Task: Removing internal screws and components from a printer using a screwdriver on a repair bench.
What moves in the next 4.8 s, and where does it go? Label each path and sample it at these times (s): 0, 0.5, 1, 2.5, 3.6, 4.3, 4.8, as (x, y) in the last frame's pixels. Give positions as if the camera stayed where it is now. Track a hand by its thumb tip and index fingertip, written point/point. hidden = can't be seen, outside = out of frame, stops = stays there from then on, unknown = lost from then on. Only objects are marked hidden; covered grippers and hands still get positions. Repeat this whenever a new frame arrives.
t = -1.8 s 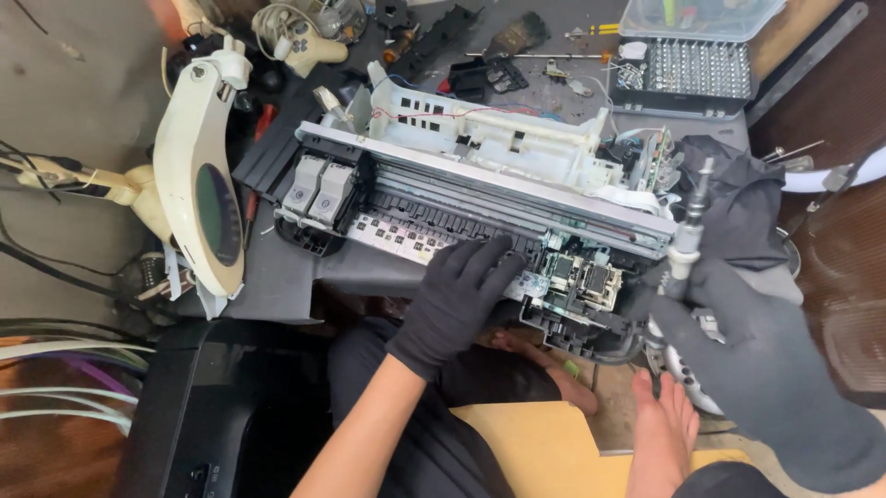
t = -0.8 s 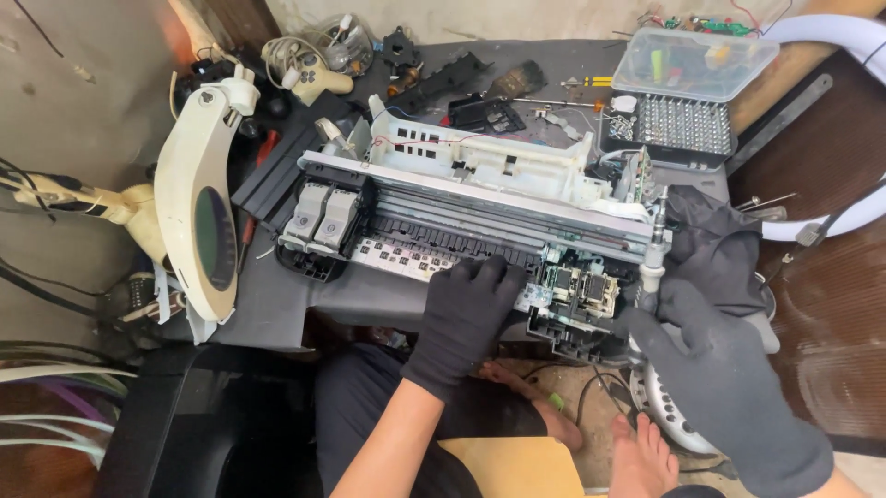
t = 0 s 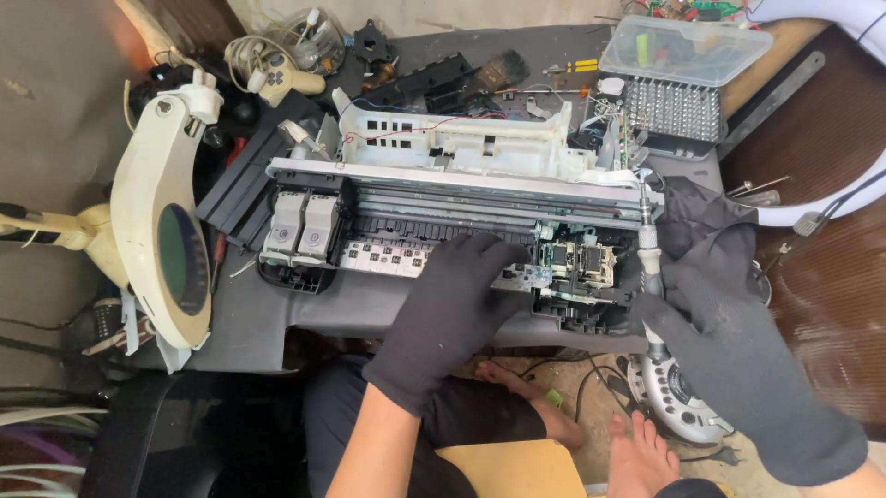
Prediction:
silver screwdriver: (649, 263) (697, 201) (675, 139) (685, 99) (711, 95) (704, 111) (683, 119)
left hand: (527, 295)/(528, 262) (651, 130)/(672, 109) (613, 88)/(612, 96) (604, 110)/(605, 110) (628, 98)/(627, 94) (616, 101)/(624, 96) (616, 93)/(622, 93)
right hand: (647, 304)/(661, 332) (711, 252)/(701, 236) (683, 169)/(675, 158) (690, 104)/(686, 108) (718, 104)/(714, 78) (711, 120)/(709, 101) (707, 127)/(704, 144)

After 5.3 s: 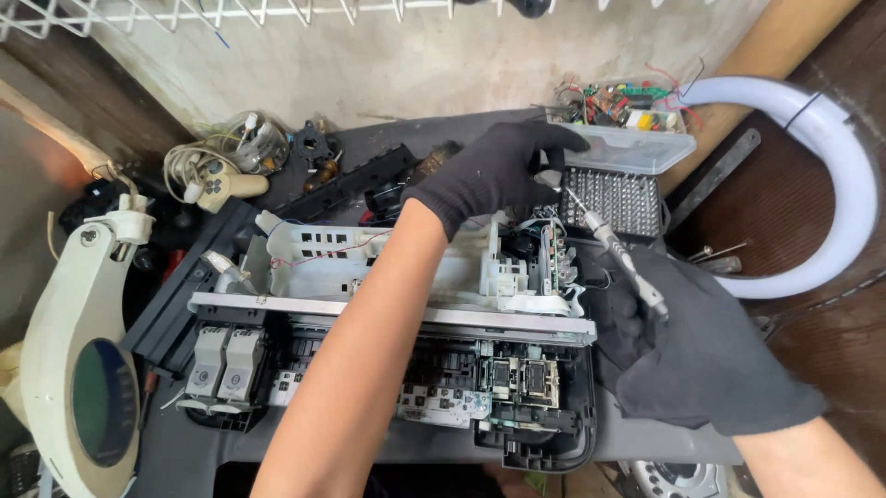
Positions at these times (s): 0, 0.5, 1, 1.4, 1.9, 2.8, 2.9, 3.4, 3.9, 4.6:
silver screwdriver: (611, 243) (594, 297) (539, 307) (528, 284) (528, 291) (528, 292) (528, 297) (537, 319) (531, 394) (515, 409)
small silver screw: (566, 190) (547, 233) (490, 242) (487, 225) (486, 235) (481, 228) (481, 231) (494, 246) (494, 332) (476, 354)
left hand: (554, 191)/(579, 151) (527, 215)/(543, 183) (480, 220)/(490, 173) (478, 212)/(491, 173) (486, 219)/(499, 182) (467, 198)/(498, 180) (467, 199)/(496, 177) (429, 178)/(447, 189) (432, 373)/(441, 360) (466, 362)/(487, 349)
right hand: (619, 345)/(603, 273) (629, 365)/(604, 342) (561, 343)/(544, 366) (555, 314)/(540, 348) (549, 326)/(538, 326) (553, 335)/(539, 328) (552, 338)/(540, 341) (555, 358)/(549, 382) (553, 424)/(532, 432) (541, 442)/(521, 449)

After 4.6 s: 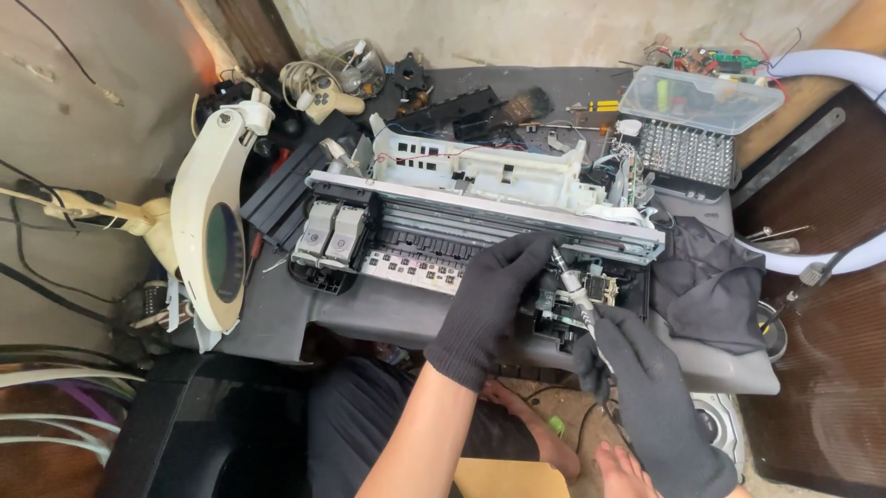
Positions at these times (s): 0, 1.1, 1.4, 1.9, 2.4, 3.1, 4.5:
small silver screw: (552, 248) (539, 244) (536, 241) (534, 247) (535, 245) (534, 240) (538, 231)
left hand: (550, 241)/(566, 240) (527, 241)/(544, 240) (523, 235)/(541, 237) (528, 235)/(541, 228) (525, 237)/(538, 230) (529, 233)/(538, 231) (536, 244)/(543, 233)
right hand: (600, 324)/(579, 333) (590, 315)/(579, 330) (591, 315)/(578, 327) (588, 313)/(579, 325) (590, 315)/(579, 328) (585, 322)/(584, 301) (590, 319)/(587, 303)

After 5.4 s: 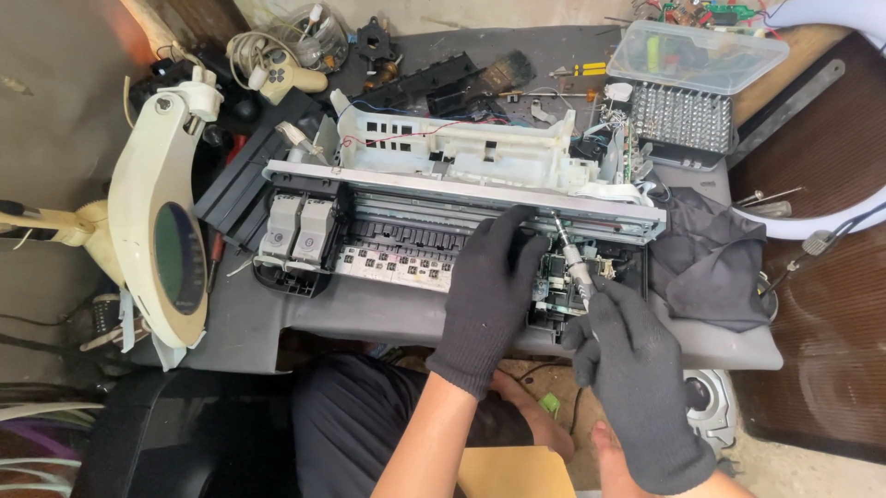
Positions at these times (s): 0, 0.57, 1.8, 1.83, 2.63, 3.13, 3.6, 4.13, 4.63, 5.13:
silver screwdriver: (579, 271) (570, 269) (565, 266) (565, 266) (563, 277) (703, 221) (742, 193) (719, 197) stops
left hand: (542, 240)/(534, 213) (540, 239)/(534, 213) (542, 241)/(545, 211) (542, 241)/(545, 211) (544, 234)/(543, 214) (557, 215)/(546, 229) (547, 217)/(548, 233) (554, 221)/(551, 231) stops
right hand: (599, 296)/(582, 286) (590, 295)/(570, 285) (568, 289)/(558, 314) (568, 289)/(560, 317) (567, 298)/(556, 328) (686, 251)/(652, 284) (683, 199)/(682, 205) (686, 207)/(664, 193) (689, 206)/(678, 194) (691, 210)/(679, 194)

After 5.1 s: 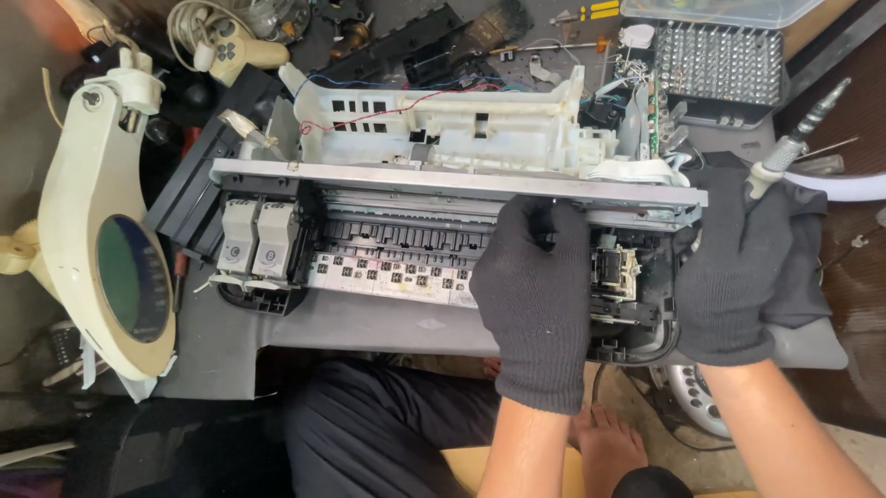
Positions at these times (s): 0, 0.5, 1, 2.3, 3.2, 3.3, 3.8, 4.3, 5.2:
silver screwdriver: (770, 166) (773, 168) (772, 167) (652, 142) (580, 142) (579, 137) (574, 135) (584, 125) (575, 124)
disassembled printer chassis: (454, 210) (455, 208) (457, 214) (451, 198) (443, 206) (444, 209) (434, 210) stops
left hand: (552, 214)/(558, 224) (552, 208)/(546, 225) (546, 203)/(550, 163) (533, 202)/(545, 173) (561, 215)/(541, 195) (560, 211)/(541, 205) (543, 197)/(533, 217) (539, 206)/(531, 232) (542, 204)/(545, 225)
right hand: (732, 184)/(716, 164) (739, 178)/(716, 169) (717, 173)/(708, 162) (638, 162)/(671, 166) (574, 159)/(629, 163) (570, 154)/(623, 158) (567, 150)/(610, 147) (575, 144)/(622, 155) (580, 153)/(618, 159)

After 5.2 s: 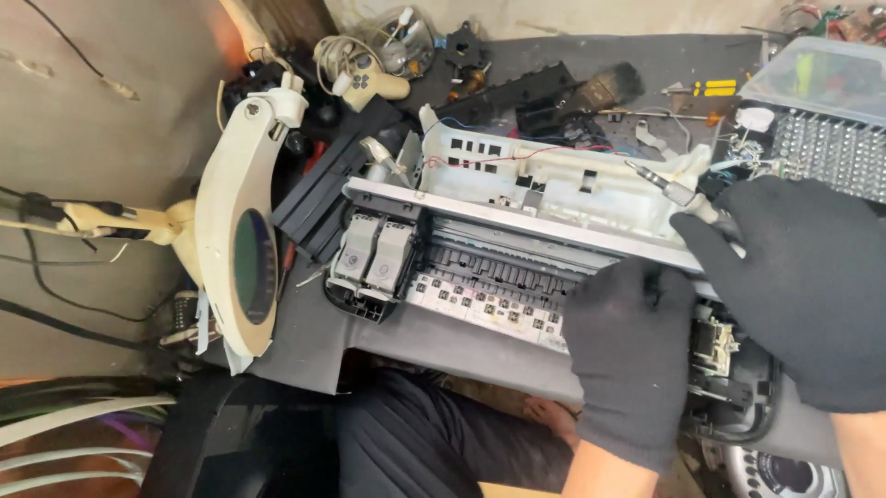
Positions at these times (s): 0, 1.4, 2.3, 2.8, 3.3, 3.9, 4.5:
silver screwdriver: (695, 205) (699, 195) outside (816, 268) (712, 206) (705, 207) (782, 242)
disassembled printer chassis: (543, 255) (546, 255) (558, 252) (563, 259) (558, 264) stops
left hand: (658, 277)/(658, 297) (678, 267)/(655, 287) (660, 277)/(659, 293) (666, 275)/(656, 292) (662, 282)/(649, 295) (673, 287)/(663, 328) (679, 279)/(652, 324)
right hand: (696, 232)/(736, 245) (691, 207)/(754, 241) (789, 338)/(811, 320) (749, 300)/(806, 306) (705, 228)/(744, 233) (700, 231)/(735, 238) (740, 255)/(758, 283)

